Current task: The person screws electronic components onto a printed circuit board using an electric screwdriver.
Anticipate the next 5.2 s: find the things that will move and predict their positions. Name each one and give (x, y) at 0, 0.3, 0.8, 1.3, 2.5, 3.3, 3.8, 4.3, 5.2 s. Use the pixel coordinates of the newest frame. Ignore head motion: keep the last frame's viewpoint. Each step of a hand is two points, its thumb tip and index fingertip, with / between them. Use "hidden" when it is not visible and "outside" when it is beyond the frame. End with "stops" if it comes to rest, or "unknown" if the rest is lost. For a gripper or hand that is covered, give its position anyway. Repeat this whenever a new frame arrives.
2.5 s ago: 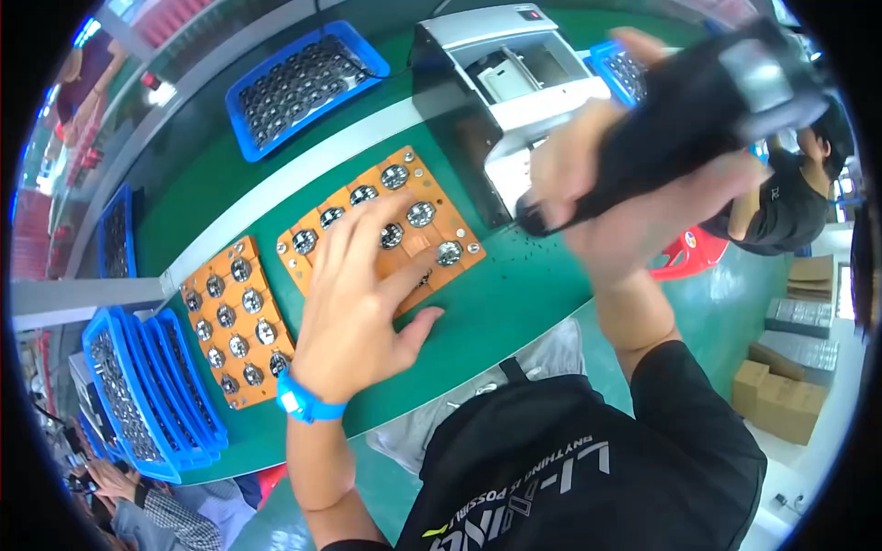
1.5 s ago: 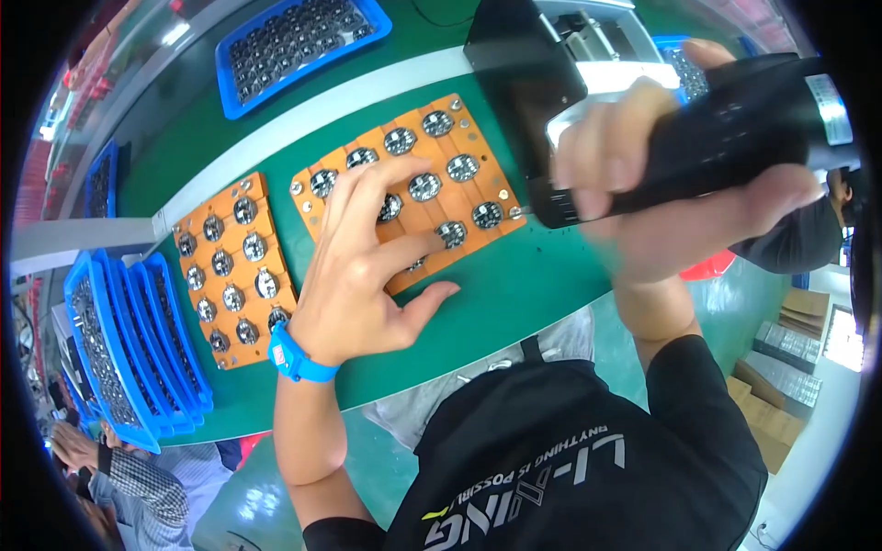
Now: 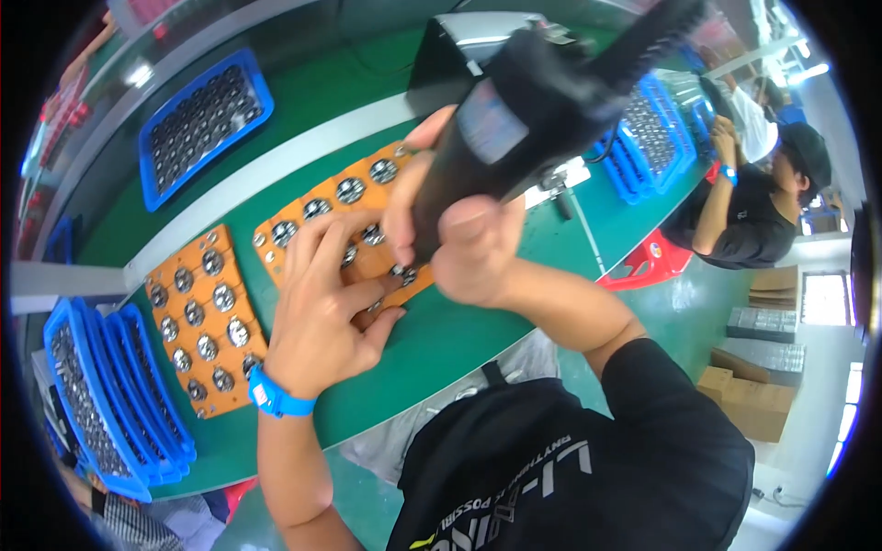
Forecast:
black electric screwdriver: (496, 138) (558, 145) (696, 131) (716, 141) (654, 108) (524, 176) (474, 137) (683, 143) (650, 132)
left hand: (387, 315)/(393, 284) (383, 320)/(391, 286) (382, 314)/(385, 283) (375, 315)/(387, 278) (381, 294)/(380, 268) (391, 326)/(390, 300) (386, 309)/(383, 292) (395, 302)/(392, 298) (381, 314)/(386, 284)
right hand: (477, 202)/(415, 131) (647, 179)/(477, 70) (762, 173)/(662, 49) (773, 163)/(692, 67) (714, 103)/(622, 56) (600, 238)/(453, 106) (437, 202)/(406, 137) (788, 125)/(671, 43) (725, 129)/(623, 61)

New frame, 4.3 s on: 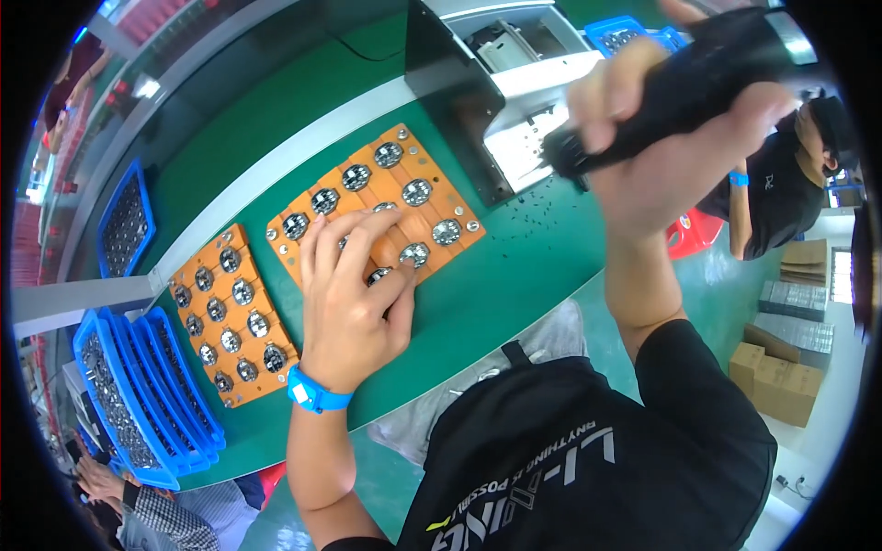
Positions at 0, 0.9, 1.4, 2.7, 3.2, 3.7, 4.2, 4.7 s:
black electric screwdriver: (682, 94) (648, 87) (475, 130) (701, 83) (695, 79) (676, 70) (488, 128) (428, 163)
left hand: (405, 280)/(403, 276) (392, 293)/(394, 261) (398, 293)/(399, 267) (390, 305)/(371, 232) (390, 313)/(372, 257) (393, 312)/(377, 260) (388, 310)/(373, 276) (383, 308)/(378, 285)
right hand: (790, 65)/outside (728, 79)/(609, 15) (590, 149)/(399, 76) (763, 104)/(666, 25) (776, 103)/(653, 7) (744, 71)/(640, 19) (598, 163)/(381, 97) (443, 246)/(357, 123)

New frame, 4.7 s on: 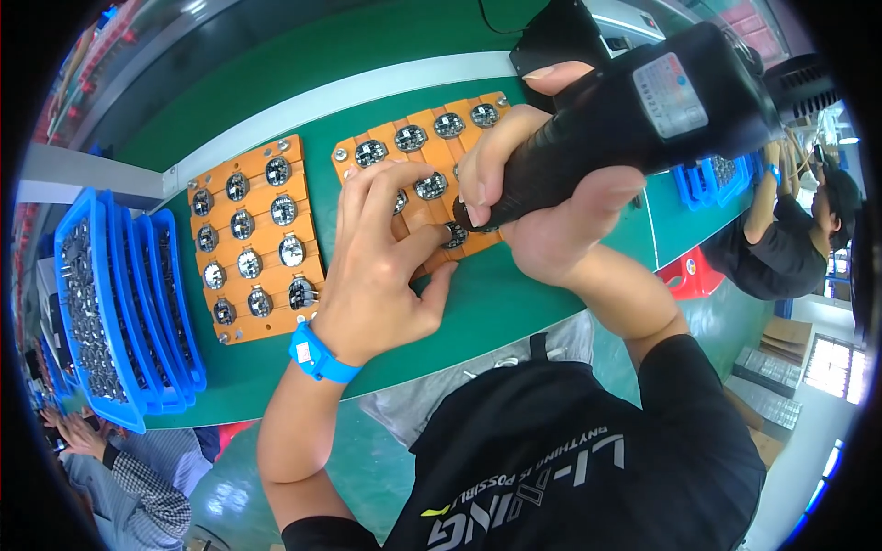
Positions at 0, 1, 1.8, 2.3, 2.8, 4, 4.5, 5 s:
black electric screwdriver: (613, 127) (799, 189) (778, 158) (746, 102) (684, 97) (567, 91) (753, 112) (708, 95)
grey automatic screw feeder machine: (579, 48) (644, 87) (654, 77) (632, 83) stops
left hand: (430, 266)/(437, 239) (586, 39)/(520, 50) (586, 22)/(553, 20) (380, 173)/(377, 126) (384, 245)/(405, 205) (410, 264)/(423, 237) (363, 199)/(353, 122) (373, 201)/(327, 135)
right hand: (656, 197)/(511, 65) (822, 221)/(783, 124) (808, 202)/(769, 99) (767, 126)/(723, 55) (758, 95)/(668, 22) (596, 183)/(471, 68) (804, 158)/(739, 57) (766, 112)/(675, 73)

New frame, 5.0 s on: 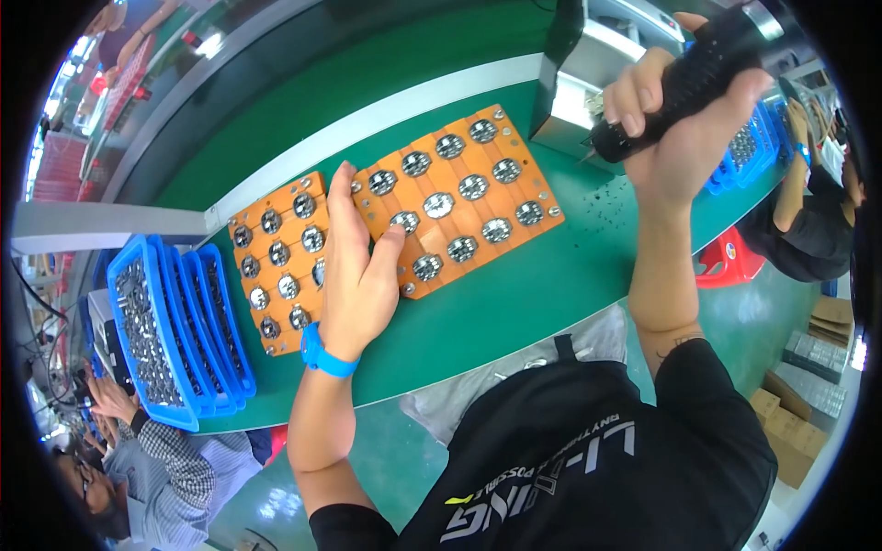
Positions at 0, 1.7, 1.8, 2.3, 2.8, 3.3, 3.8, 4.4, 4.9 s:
black electric screwdriver: (696, 76) (755, 98) (747, 95) (658, 77) (530, 172) (522, 180) (430, 178) (717, 70) (689, 80)
left hand: (394, 226)/(348, 170) (425, 266)/(398, 163) (425, 266)/(398, 163) stops
right hand: (762, 81)/(658, 59) (811, 144)/(742, 37) (809, 137)/(739, 35) (734, 75)/(626, 17) (576, 252)/(441, 135) (522, 290)/(423, 158) (420, 309)/(373, 175) (771, 150)/(765, 72) (768, 134)/(669, 25)

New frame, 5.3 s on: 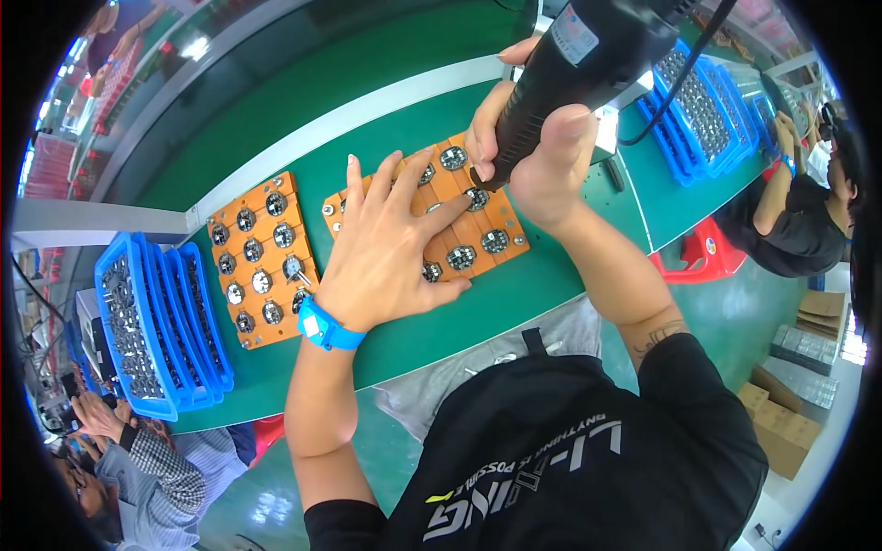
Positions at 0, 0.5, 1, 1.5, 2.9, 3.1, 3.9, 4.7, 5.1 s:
black electric screwdriver: (565, 76) (566, 75) (557, 75) (478, 64) (608, 79) (544, 99) (510, 100) (687, 56) (662, 51)
right hand: (591, 123)/(494, 54) (565, 137)/(487, 62) (568, 129)/(487, 62) (444, 86)/(443, 71) (690, 60)/(577, 19) (599, 44)/(497, 42) (470, 123)/(460, 99) (756, 89)/(655, 3) (724, 50)/(624, 0)

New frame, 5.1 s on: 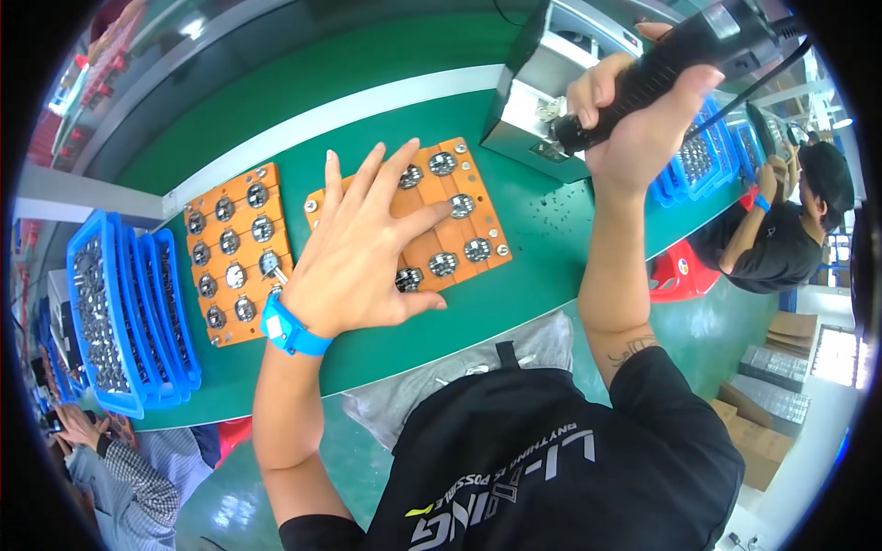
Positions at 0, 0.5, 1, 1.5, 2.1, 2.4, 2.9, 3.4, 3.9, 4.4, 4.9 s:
black electric screwdriver: (661, 76) (548, 115) (530, 116) (487, 76) (707, 119) (683, 88) (579, 104) (513, 114) (691, 110) (650, 58) (649, 83)
left hand: (426, 297)/(442, 210) (424, 298)/(417, 221) (428, 295)/(421, 222) (429, 292)/(420, 219) (430, 291)/(417, 224) (425, 288)/(412, 227) (415, 281)/(409, 227) (409, 280)/(408, 227) stops
right hand: (723, 80)/(631, 24) (601, 160)/(481, 63) (560, 178)/(464, 76) (468, 133)/(425, 76) (777, 173)/(694, 43) (740, 108)/(664, 28) (657, 127)/(525, 47) (556, 155)/(451, 83) (756, 145)/(675, 32) (688, 48)/(624, 16) (718, 85)/(620, 27)

